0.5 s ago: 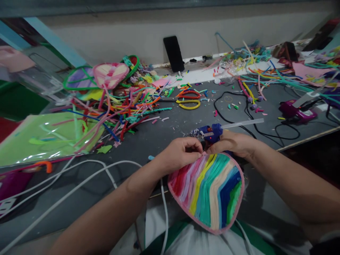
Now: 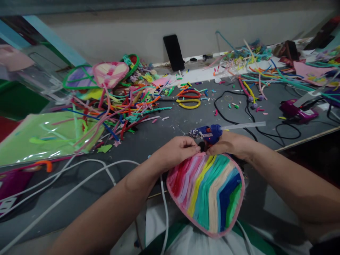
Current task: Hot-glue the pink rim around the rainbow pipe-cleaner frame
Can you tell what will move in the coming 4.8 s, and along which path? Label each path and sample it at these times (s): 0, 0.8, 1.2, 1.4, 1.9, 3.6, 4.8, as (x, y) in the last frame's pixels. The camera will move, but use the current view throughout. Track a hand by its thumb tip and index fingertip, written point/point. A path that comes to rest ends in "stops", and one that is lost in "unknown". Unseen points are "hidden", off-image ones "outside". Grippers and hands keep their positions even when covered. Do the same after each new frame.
rainbow pipe-cleaner fan with pink rim: (206, 193) (206, 198) (203, 196) (203, 242) outside outside outside
blue hot glue gun: (209, 133) (208, 136) (248, 117) (280, 123) outside hidden outside
left hand: (203, 150)/(198, 155) (206, 162)/(202, 165) (203, 167)/(197, 169) (186, 211)/(188, 202) outside outside outside
right hand: (210, 155)/(206, 150) (207, 159)/(204, 154) (234, 126)/(229, 128) (257, 137)/(254, 138) outside/(248, 231) unknown

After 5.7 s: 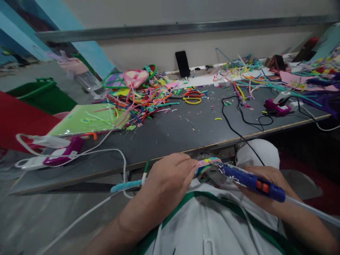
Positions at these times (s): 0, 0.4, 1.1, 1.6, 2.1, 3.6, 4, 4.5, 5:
rainbow pipe-cleaner fan with pink rim: (202, 167) (203, 167) (203, 168) (203, 169) (201, 171) (197, 170) (195, 170) (194, 171) (193, 173)
blue hot glue gun: (253, 183) (254, 183) (255, 186) (243, 182) (243, 181) (222, 171) (221, 171) (218, 172) (215, 175)
left hand: (196, 170)/(200, 166) (197, 170)/(200, 166) (198, 169)/(200, 166) (198, 169)/(200, 165) (198, 167)/(200, 166) (193, 149)/(193, 151) stops
right hand: (240, 185)/(251, 192) (240, 186)/(250, 192) (240, 187)/(248, 193) (233, 185)/(240, 191) (233, 184)/(241, 190) (224, 168)/(227, 170) (222, 168)/(226, 171) (219, 168)/(223, 172) (214, 171)/(218, 173)

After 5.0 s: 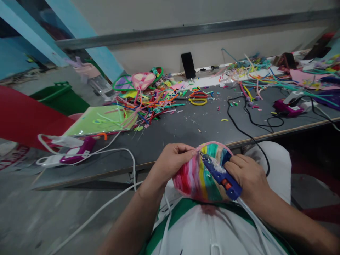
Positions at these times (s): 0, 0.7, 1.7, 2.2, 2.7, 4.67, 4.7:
rainbow pipe-cleaner fan with pink rim: (201, 175) (203, 174) (201, 174) (201, 175) (200, 175) (201, 166) (202, 166)
blue hot glue gun: (223, 178) (231, 171) (227, 175) (224, 176) (226, 174) hidden hidden
left hand: (198, 153)/(199, 155) (198, 154)/(198, 157) (198, 153)/(200, 156) (198, 153)/(199, 156) (197, 154)/(199, 157) (199, 145)/(199, 148) (200, 143)/(200, 146)
right hand: (222, 174)/(226, 176) (233, 168)/(235, 171) (226, 176)/(229, 174) (225, 173)/(227, 174) (227, 170)/(231, 174) unknown

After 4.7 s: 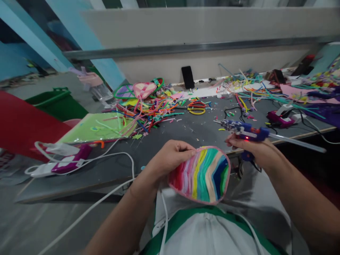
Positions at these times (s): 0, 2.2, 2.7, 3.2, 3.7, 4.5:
rainbow pipe-cleaner fan with pink rim: (200, 176) (204, 157) (204, 157) (204, 158) (204, 159) (201, 164)
blue hot glue gun: hidden (212, 123) (213, 124) (213, 124) (225, 116) (215, 125)
left hand: (199, 153)/(198, 156) (203, 139)/(205, 141) (202, 139)/(203, 139) (205, 138)/(204, 141) (205, 140)/(204, 143) (203, 142)/(200, 147)

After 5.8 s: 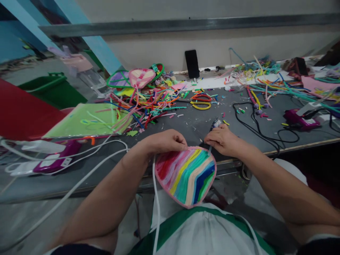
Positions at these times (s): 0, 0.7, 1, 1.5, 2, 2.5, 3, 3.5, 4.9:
rainbow pipe-cleaner fan with pink rim: (186, 176) (178, 174) (178, 174) (180, 174) (179, 177) (185, 180) (188, 179) (188, 143) (203, 136)
blue hot glue gun: (216, 126) (216, 128) (233, 140) stops
left hand: (187, 151)/(186, 153) (181, 150)/(179, 152) (180, 149)/(179, 152) (182, 149)/(179, 152) (179, 152)/(179, 154) (189, 159)/(188, 161) (190, 158)/(191, 160) (175, 125)/(176, 129) (185, 154)/(188, 151)
right hand: (208, 142)/(207, 145) (223, 134)/(227, 128) (213, 155)/(220, 137) (208, 155)/(218, 137) (210, 153)/(216, 137) (199, 156)/(196, 156) (201, 150)/(194, 143) (235, 161)/(232, 157) (212, 167)/(210, 158)

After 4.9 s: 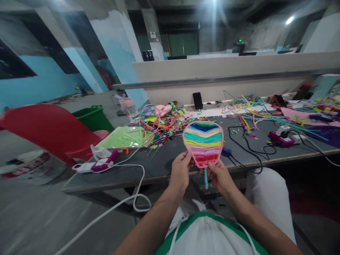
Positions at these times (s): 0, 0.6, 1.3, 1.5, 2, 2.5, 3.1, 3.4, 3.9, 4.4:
rainbow pipe-cleaner fan with pink rim: (203, 144) (205, 145) (204, 147) (203, 148) (202, 149) (203, 153) (197, 169) (197, 168) (198, 172) (198, 172)
left hand: (193, 153)/(195, 153) (190, 156)/(188, 159) (187, 159)/(187, 160) (187, 159)/(186, 160) (187, 160)/(187, 161) (185, 157)/(184, 159) (193, 155)/(192, 155) (194, 152)/(193, 153) (192, 152)/(194, 152) (191, 153)/(193, 153)
right hand: (209, 162)/(208, 158) (212, 167)/(212, 164) (209, 169)/(211, 167) (209, 169)/(211, 166) (207, 170)/(209, 166) (197, 183)/(195, 174) (210, 154)/(208, 154) (200, 151)/(199, 151) (198, 150)/(198, 153) (196, 151)/(197, 154)

